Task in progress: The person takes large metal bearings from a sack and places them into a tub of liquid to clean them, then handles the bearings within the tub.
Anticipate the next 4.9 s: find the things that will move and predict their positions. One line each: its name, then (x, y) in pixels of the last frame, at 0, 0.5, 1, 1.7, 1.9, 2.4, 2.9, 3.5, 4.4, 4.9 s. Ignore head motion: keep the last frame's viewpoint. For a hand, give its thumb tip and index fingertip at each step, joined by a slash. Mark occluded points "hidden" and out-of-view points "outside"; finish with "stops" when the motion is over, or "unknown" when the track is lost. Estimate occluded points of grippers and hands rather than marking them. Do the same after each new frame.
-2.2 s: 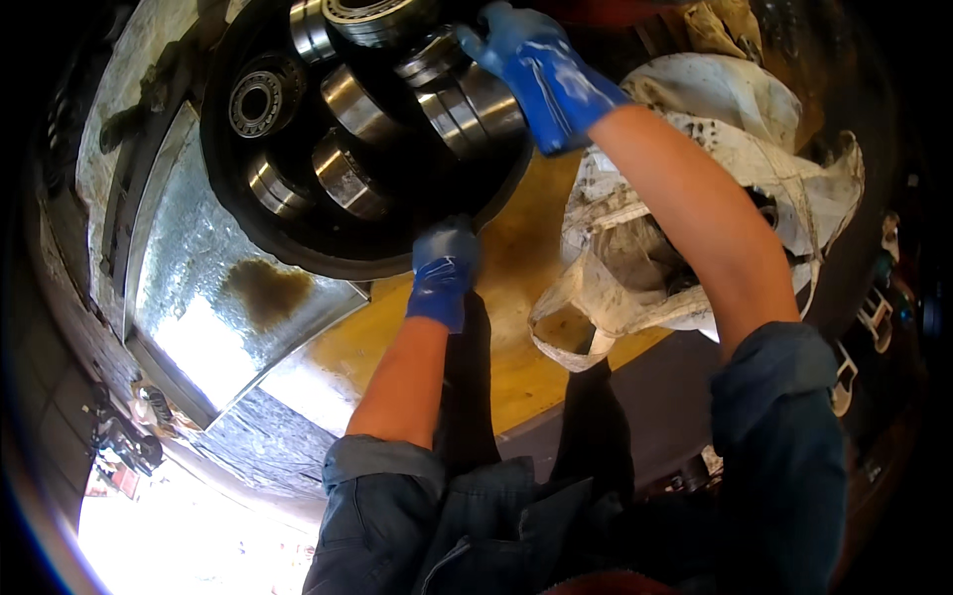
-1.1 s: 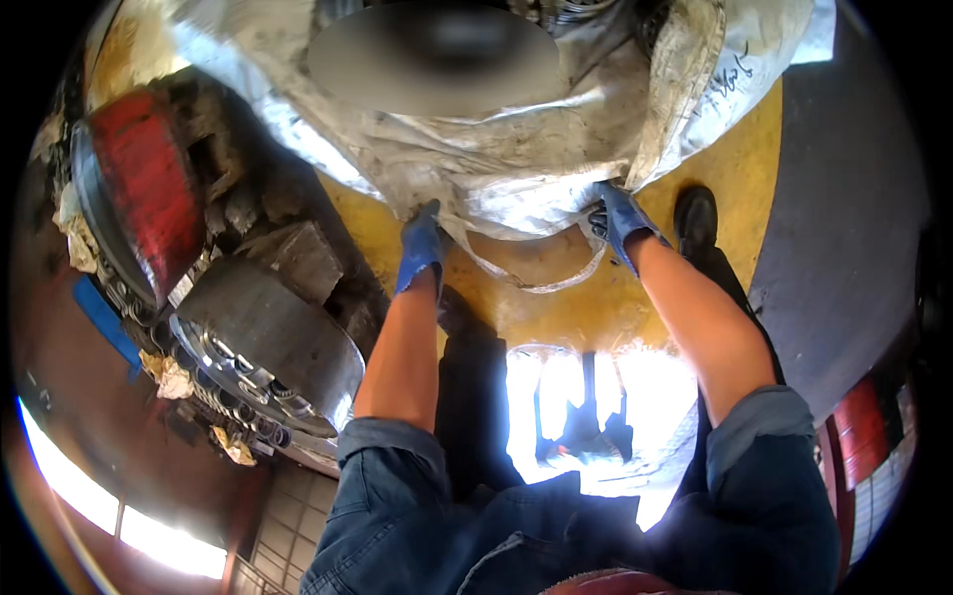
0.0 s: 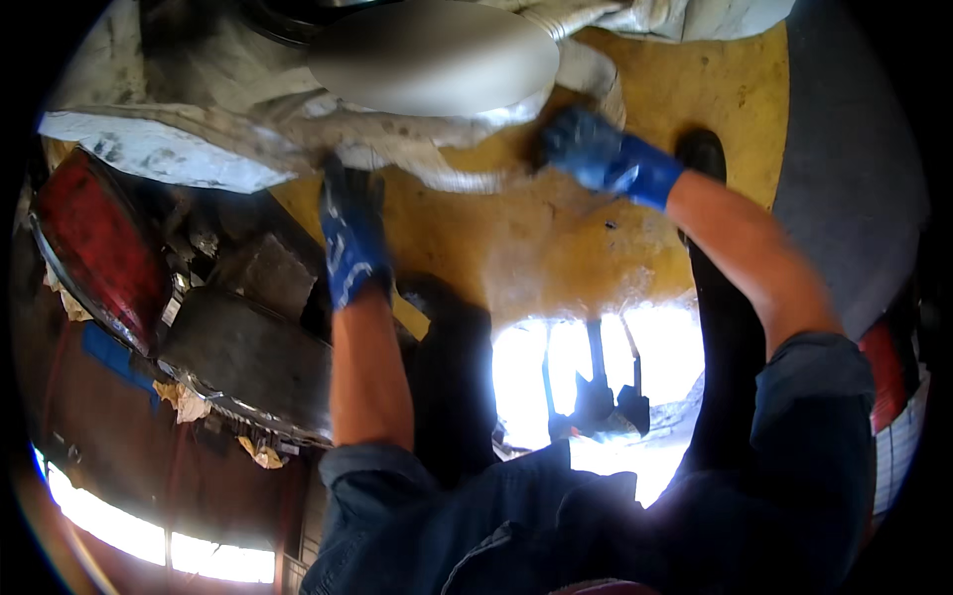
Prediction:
white woven sack of bearings: (372, 89) (337, 115) hidden hidden hidden (242, 461) stops
small metal stool with padded seat: (599, 409) (599, 409) (599, 409) (596, 413) (599, 409) (609, 397) (648, 325) (595, 312) (526, 396) hidden
left hand: (331, 157)/(346, 152) (362, 116)/(347, 119) (647, 397)/(621, 381) (446, 374)/(410, 352) (379, 367)/(345, 342) (293, 384)/(264, 368) (225, 409)/(202, 404) (234, 479)/(209, 476) (215, 500)/(181, 489) (261, 492)/(241, 481)
right hand: (565, 150)/(543, 134) (584, 35)/(583, 26) (588, 322)/(589, 296) (595, 367)/(610, 368) (588, 361)/(604, 363) (597, 341)/(605, 337) (640, 261)/(643, 256) (459, 204)/(472, 188) (326, 359)/(339, 300) (439, 295)/(444, 267)

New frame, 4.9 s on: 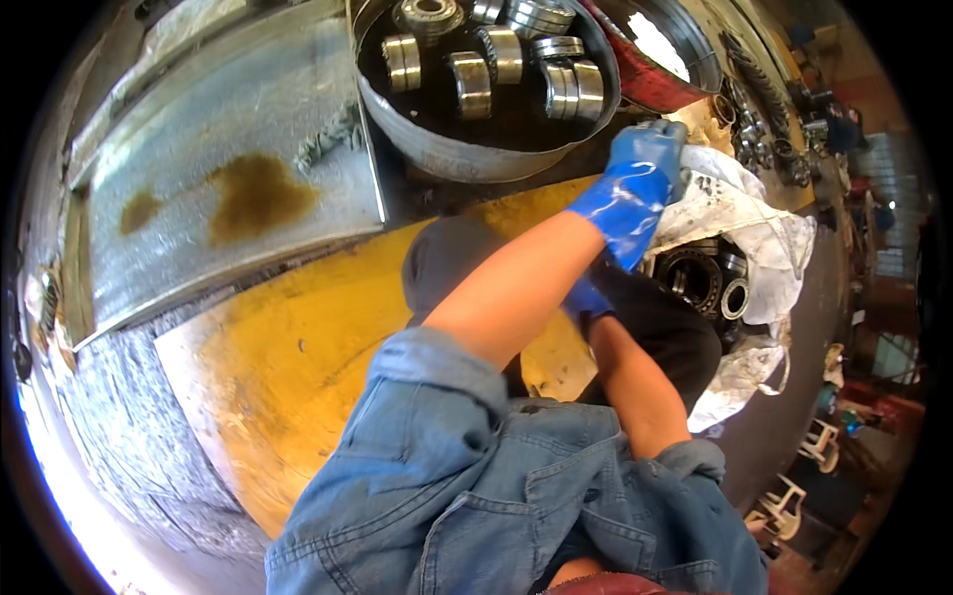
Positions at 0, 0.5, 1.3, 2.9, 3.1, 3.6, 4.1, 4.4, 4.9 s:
small metal stool with padded seat: hidden hidden (492, 425) (459, 376) (454, 365) (489, 384) (516, 335) stops
left hand: (683, 170)/(675, 136) (537, 48)/(501, 20) (461, 103)/(452, 81) (477, 6)/outside outside (469, 21)/(456, 7) (549, 8)/outside (526, 20)/(500, 7) (500, 19)/(478, 4)
right hand: (538, 287)/(546, 289) (458, 384)/(464, 379) (508, 354)/(516, 357) (455, 357)/(453, 364) (450, 357)/(450, 366) (482, 365)/(482, 373) (563, 169)/(558, 175) (704, 115)/(706, 114) (644, 239)/(648, 237)

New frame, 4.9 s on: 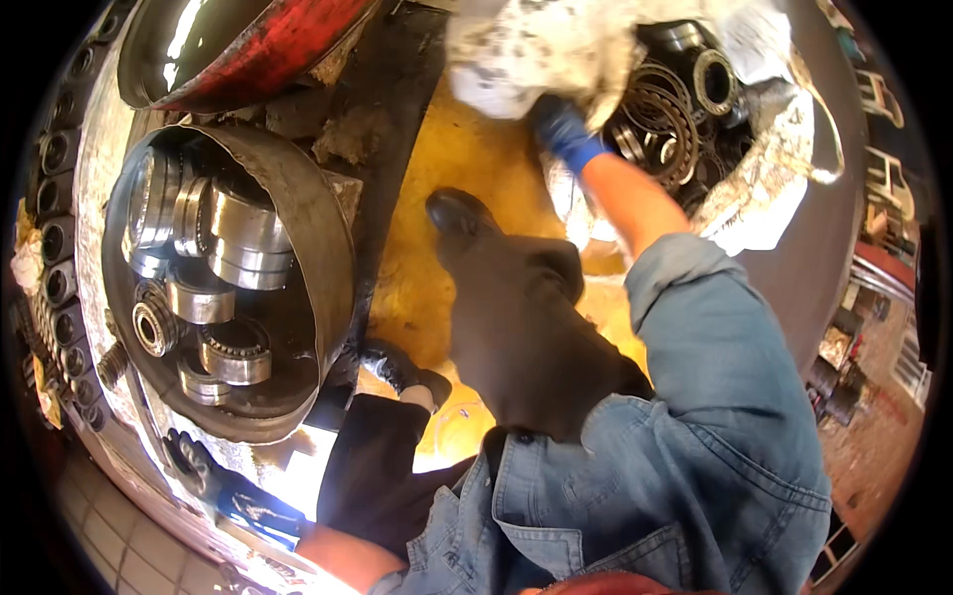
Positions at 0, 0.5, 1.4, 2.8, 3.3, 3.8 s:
white woven sack of bearings: (655, 104) (649, 118) (596, 126) stops
left hand: (171, 433)/(155, 416) (171, 441)/(153, 420) (194, 444)/(165, 425) (241, 333)/(242, 346) (219, 355)/(227, 341) (220, 345)/(231, 340)
right hand: (536, 120)/(539, 109) (549, 132)/(544, 120) (547, 245)/(543, 244) (243, 317)/(250, 298) (231, 328)/(252, 315) (235, 358)/(251, 370)

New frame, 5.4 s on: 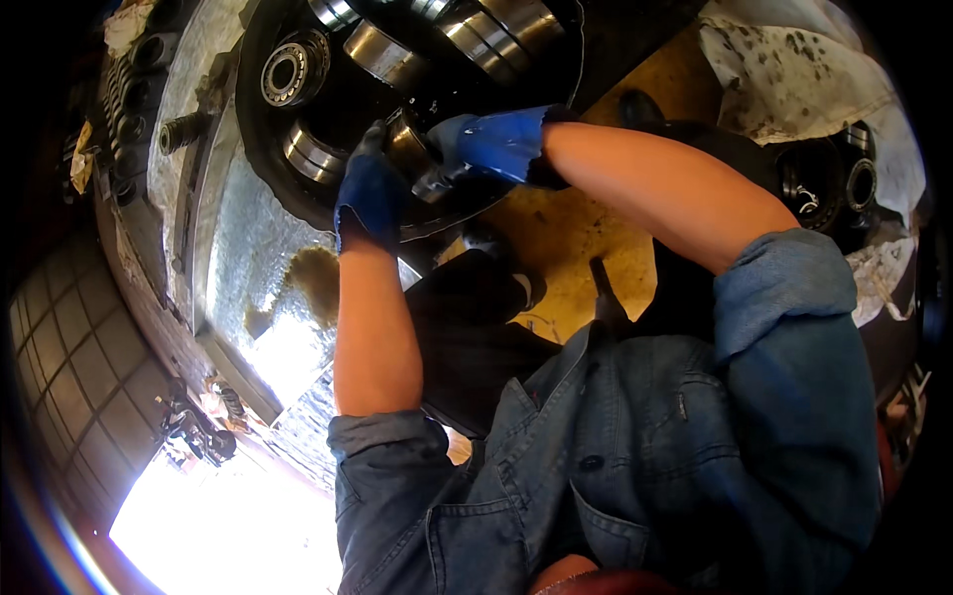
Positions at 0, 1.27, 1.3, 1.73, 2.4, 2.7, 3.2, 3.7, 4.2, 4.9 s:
wide steel roller bearing: (412, 149) (379, 132) (380, 131) (376, 122) (388, 125) (378, 131) (406, 119) (398, 123) (393, 122) (362, 134)
left hand: (397, 156)/(375, 122) (380, 171)/(378, 151) (378, 171)/(376, 154) (395, 119)/(363, 119) (415, 140)/(360, 134) (404, 150)/(350, 145) (432, 137)/(378, 118) (430, 136)/(373, 133) (401, 131)/(373, 115) (372, 140)/(350, 131)
right hand: (423, 179)/(437, 166) (404, 174)/(409, 157) (398, 175)/(406, 159) (428, 138)/(417, 148) (402, 126)/(409, 151) (399, 139)/(407, 158) (437, 134)/(433, 133) (415, 113)/(413, 121) (396, 100)/(407, 136) (378, 137)/(393, 178)

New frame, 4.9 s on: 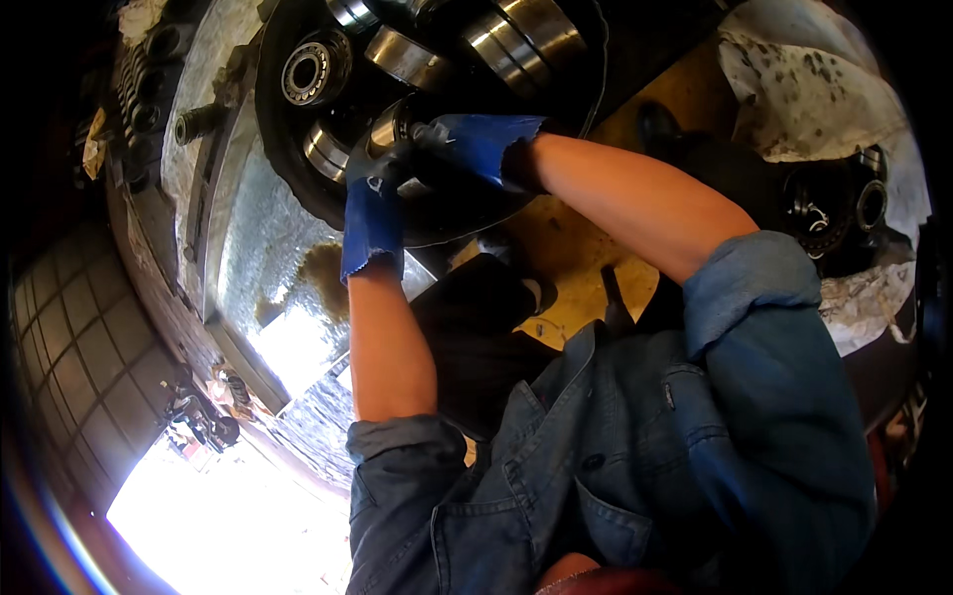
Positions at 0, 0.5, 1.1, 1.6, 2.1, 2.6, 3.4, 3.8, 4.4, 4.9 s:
wide steel roller bearing: (395, 131) (406, 127) (385, 125) (382, 94) (377, 94) (375, 83) (388, 84) (395, 51) (406, 73) (411, 63)
smooth steel ring bearing: (408, 59) (408, 59) (408, 59) (408, 59) (408, 59) (412, 43) (453, 81) (466, 101) (452, 103) (455, 100)
left hand: (404, 137)/(382, 126) (414, 139)/(391, 130) (392, 157)/(379, 133) (427, 104)/(401, 116) (418, 115)/(369, 115) (414, 118)/(362, 110) (402, 130)/(362, 101) (376, 77)/(355, 53) (454, 92)/(451, 102) (411, 82)/(349, 100)
right hand: (413, 137)/(426, 178) (419, 159)/(436, 177) (413, 148)/(421, 127) (431, 115)/(440, 98) (444, 116)/(461, 95) (411, 78)/(437, 34) (441, 110)/(479, 61) (472, 142)/(489, 94) (464, 137)/(476, 107) (461, 131)/(479, 104)

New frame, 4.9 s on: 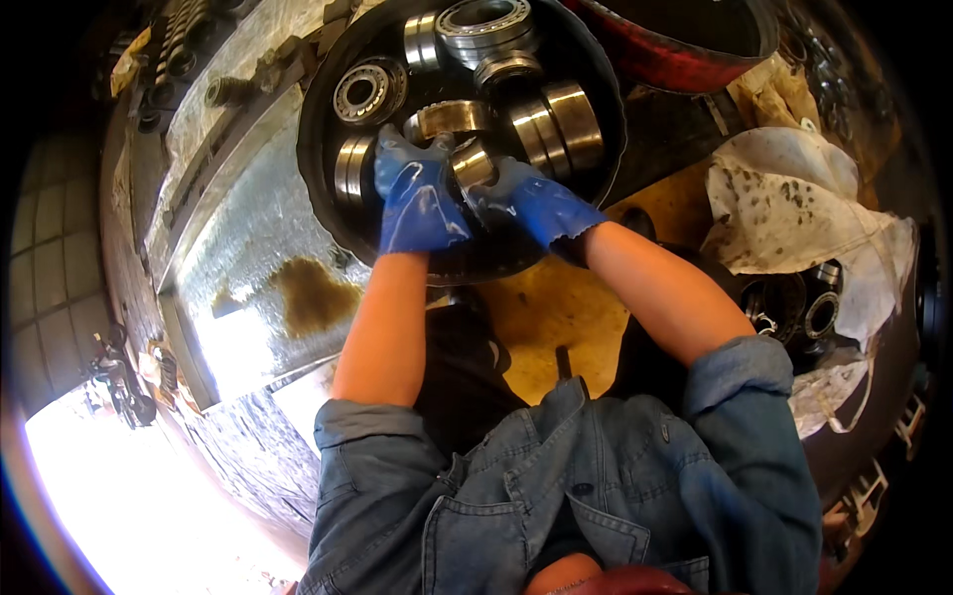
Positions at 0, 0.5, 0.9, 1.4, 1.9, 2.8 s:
wide steel roller bearing: (450, 120) (458, 120) (425, 104) (409, 108) stops
smooth steel ring bearing: (472, 165) (467, 172) (465, 169) (475, 169) (446, 172) (455, 162)
left hand: (444, 138)/(384, 134) (444, 146)/(455, 103) (415, 129)/(408, 86) (446, 134)/(410, 123) (452, 167)/(432, 167) (453, 169)/(452, 173)
right hand: (470, 194)/(489, 174) (466, 197)/(487, 182) (463, 187)/(484, 182) (478, 197)/(482, 192) (443, 218)/(454, 198) (454, 206)/(464, 185)

